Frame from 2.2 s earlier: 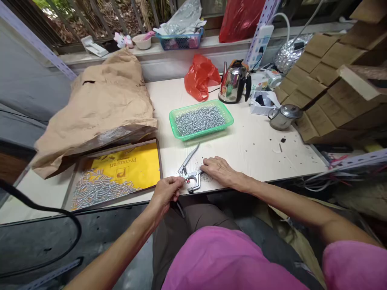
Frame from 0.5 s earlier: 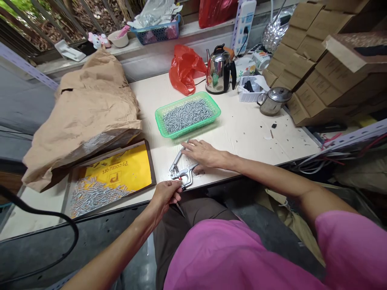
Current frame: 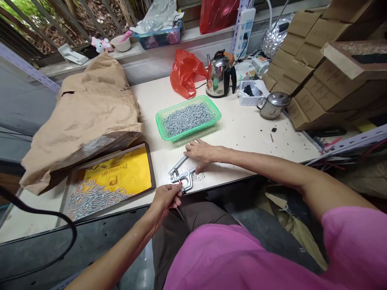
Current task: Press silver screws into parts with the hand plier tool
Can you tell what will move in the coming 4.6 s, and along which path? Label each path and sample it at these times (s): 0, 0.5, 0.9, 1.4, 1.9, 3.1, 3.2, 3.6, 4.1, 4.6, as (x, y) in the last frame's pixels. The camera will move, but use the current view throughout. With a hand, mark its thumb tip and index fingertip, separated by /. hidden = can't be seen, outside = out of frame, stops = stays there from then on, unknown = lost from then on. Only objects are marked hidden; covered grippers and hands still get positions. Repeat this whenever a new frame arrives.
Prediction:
silver hand press pliers: (183, 175) (188, 169) (195, 164) (196, 167) (182, 178) (180, 182) (182, 180) (185, 179) stops
left hand: (186, 183)/(181, 192) (188, 177)/(184, 166) (196, 173)/(192, 162) (196, 174)/(194, 165) (216, 194)/(212, 176) (145, 177)/(149, 179) (145, 178)/(149, 179) (134, 181)/(139, 181) (182, 184)/(179, 189) (182, 184)/(177, 192)
right hand: (196, 172)/(189, 157) (196, 174)/(194, 161) (201, 171)/(200, 160) (200, 173)/(202, 163) (189, 160)/(190, 159) (187, 167)/(186, 166) (192, 177)/(191, 177) (201, 179)/(198, 180) stops

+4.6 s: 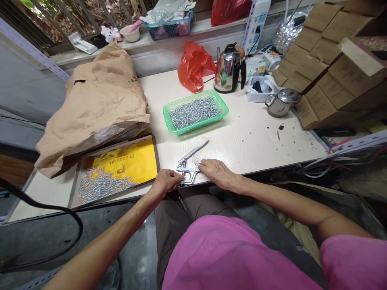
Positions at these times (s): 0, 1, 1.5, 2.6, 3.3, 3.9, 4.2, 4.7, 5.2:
silver hand press pliers: (191, 169) (192, 169) (190, 169) (202, 162) (200, 161) (181, 174) (187, 159) (187, 172) (187, 168)
left hand: (187, 176)/(182, 183) (188, 179)/(179, 182) (188, 178)/(182, 181) (201, 170)/(201, 154) (199, 166)/(197, 157) (218, 185)/(212, 170) (218, 189)/(213, 173) (147, 159)/(152, 159) (151, 163)/(152, 166)
right hand: (206, 171)/(202, 173) (206, 172)/(202, 173) (204, 175)/(197, 149) (209, 172)/(206, 155) (203, 165)/(203, 155) (183, 172)/(183, 172) (175, 187)/(177, 186) (190, 106)/(186, 102) (195, 162)/(192, 159)

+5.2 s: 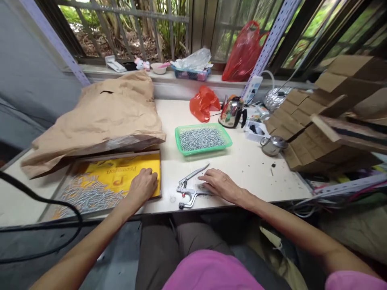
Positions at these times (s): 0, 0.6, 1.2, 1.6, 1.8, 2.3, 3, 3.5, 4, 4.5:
silver hand press pliers: (192, 190) (192, 192) (194, 189) (195, 189) (195, 189) (193, 189) (203, 183) (204, 186) (191, 191) (189, 190)
left hand: (155, 180)/(155, 183) (174, 189)/(173, 192) (193, 196)/(187, 203) (196, 199)/(187, 205) (196, 200)/(186, 207) (197, 199)/(187, 206) (204, 191)/(204, 176) (206, 188)/(204, 187) (221, 207)/(221, 195) (227, 235)/(225, 218)
right hand: (203, 185)/(199, 182) (207, 196)/(204, 196) (211, 190)/(209, 192) (211, 191)/(209, 192) (208, 196)/(205, 182) (206, 193)/(202, 173) (211, 194)/(208, 176) (209, 188)/(211, 186) (210, 175)/(212, 175) (185, 206)/(187, 206)

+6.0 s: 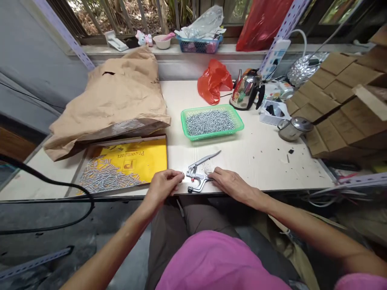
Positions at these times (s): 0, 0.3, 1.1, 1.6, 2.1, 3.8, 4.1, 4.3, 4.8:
silver hand press pliers: (200, 176) (202, 176) (198, 175) (197, 175) (198, 175) (191, 179) (189, 177) (191, 178) (188, 180)
small silver screw: (183, 175) (192, 182) (191, 184) (192, 185) (191, 185) hidden hidden hidden hidden
left hand: (185, 176)/(183, 179) (196, 181)/(191, 185) (197, 185)/(191, 190) (197, 184)/(190, 191) (195, 185)/(190, 190) (211, 180)/(212, 184) (209, 181)/(211, 177) (209, 185)/(212, 176) (222, 203)/(219, 187)
right hand: (214, 182)/(210, 180) (216, 180)/(212, 181) (211, 178)/(209, 174) (207, 179)/(201, 157) (208, 178)/(202, 160) unknown

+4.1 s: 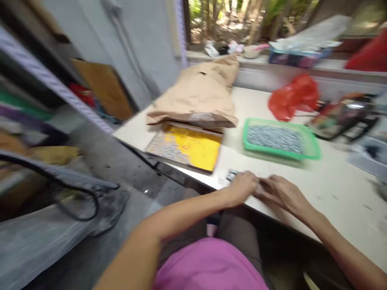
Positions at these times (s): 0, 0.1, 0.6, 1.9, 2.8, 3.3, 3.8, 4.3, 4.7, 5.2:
silver hand press pliers: (235, 176) (239, 178) (240, 178) (239, 169) (264, 177) (272, 179) (269, 178) (279, 179) (284, 178) (280, 178)
left hand: (256, 191)/(257, 188) (254, 194)/(260, 188) (264, 219)/(265, 202) (179, 131)/(182, 135) (238, 178)/(231, 183) (241, 186)/(232, 188) (242, 186)/(232, 187) (250, 185)/(252, 177) (255, 186)/(258, 175) (256, 185)/(259, 177)
right hand: (260, 194)/(264, 190) (261, 185)/(262, 182) (240, 180)/(239, 181) (253, 185)/(246, 181) (263, 191)/(259, 191) (261, 192)/(261, 185) (255, 189)/(258, 170) (256, 188)/(257, 175) (261, 189)/(265, 180) (261, 186)/(264, 179)

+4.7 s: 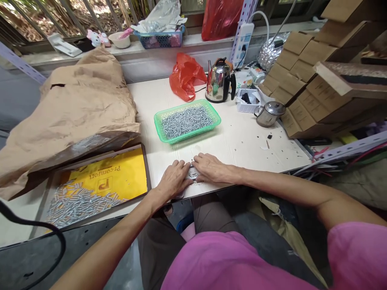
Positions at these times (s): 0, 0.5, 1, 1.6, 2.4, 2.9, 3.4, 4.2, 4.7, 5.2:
silver hand press pliers: (192, 172) (189, 175) (164, 195) (142, 206) (142, 206) (142, 206) (154, 203) (183, 181) stops
small silver screw: hidden hidden hidden hidden (105, 190) (104, 194) (155, 197) (173, 192) (173, 194) hidden
left hand: (191, 180)/(190, 168) (191, 180)/(190, 170) (210, 200)/(206, 184) (89, 198)/(98, 196) (105, 193)/(107, 191) (104, 196)/(102, 197) (155, 197)/(155, 197) (180, 191)/(170, 199) (180, 191)/(171, 201) (181, 185)/(179, 181)
right hand: (197, 180)/(196, 169) (195, 178)/(195, 169) (178, 177)/(179, 177) (171, 136)/(168, 135) (107, 189)/(111, 187) (106, 189)/(108, 193) (164, 185)/(164, 185) (199, 179)/(199, 182) (195, 183)/(185, 162) (194, 181)/(186, 169)

